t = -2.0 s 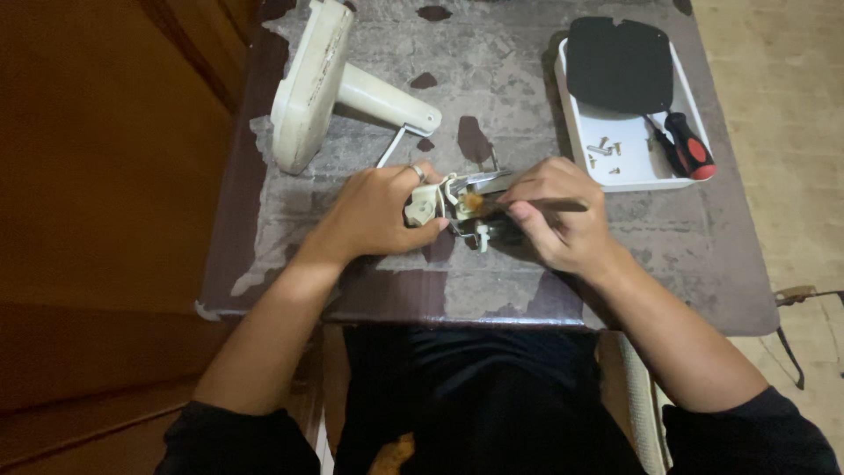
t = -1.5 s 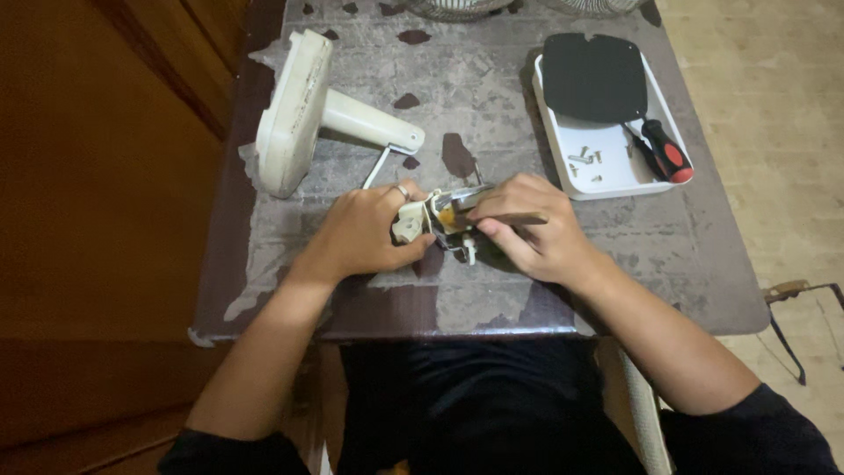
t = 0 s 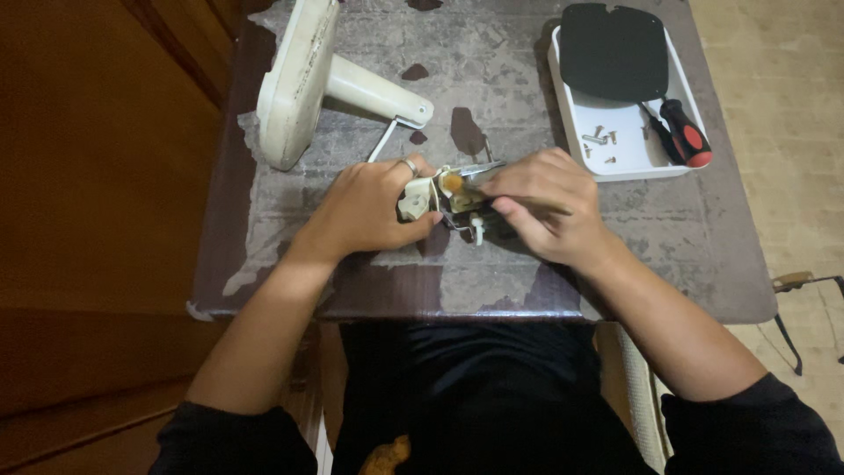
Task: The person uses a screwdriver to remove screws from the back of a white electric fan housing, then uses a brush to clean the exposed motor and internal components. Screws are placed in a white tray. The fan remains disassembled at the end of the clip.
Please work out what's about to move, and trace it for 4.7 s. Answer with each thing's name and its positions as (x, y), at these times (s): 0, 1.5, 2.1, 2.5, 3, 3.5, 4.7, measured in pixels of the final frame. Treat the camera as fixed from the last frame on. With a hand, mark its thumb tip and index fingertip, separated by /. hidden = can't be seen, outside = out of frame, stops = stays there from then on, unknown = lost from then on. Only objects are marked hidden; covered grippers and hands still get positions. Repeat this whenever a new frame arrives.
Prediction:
small brush with orange bristles and brown handle: (505, 197) (506, 193) (507, 195) (512, 193) (524, 196) (521, 194) (508, 190)
right hand: (496, 198)/(493, 193) (496, 196)/(495, 190) (497, 195)/(493, 193) (501, 189)/(499, 191) (508, 187)/(506, 195) (507, 185)/(510, 193) (496, 189)/(495, 189)

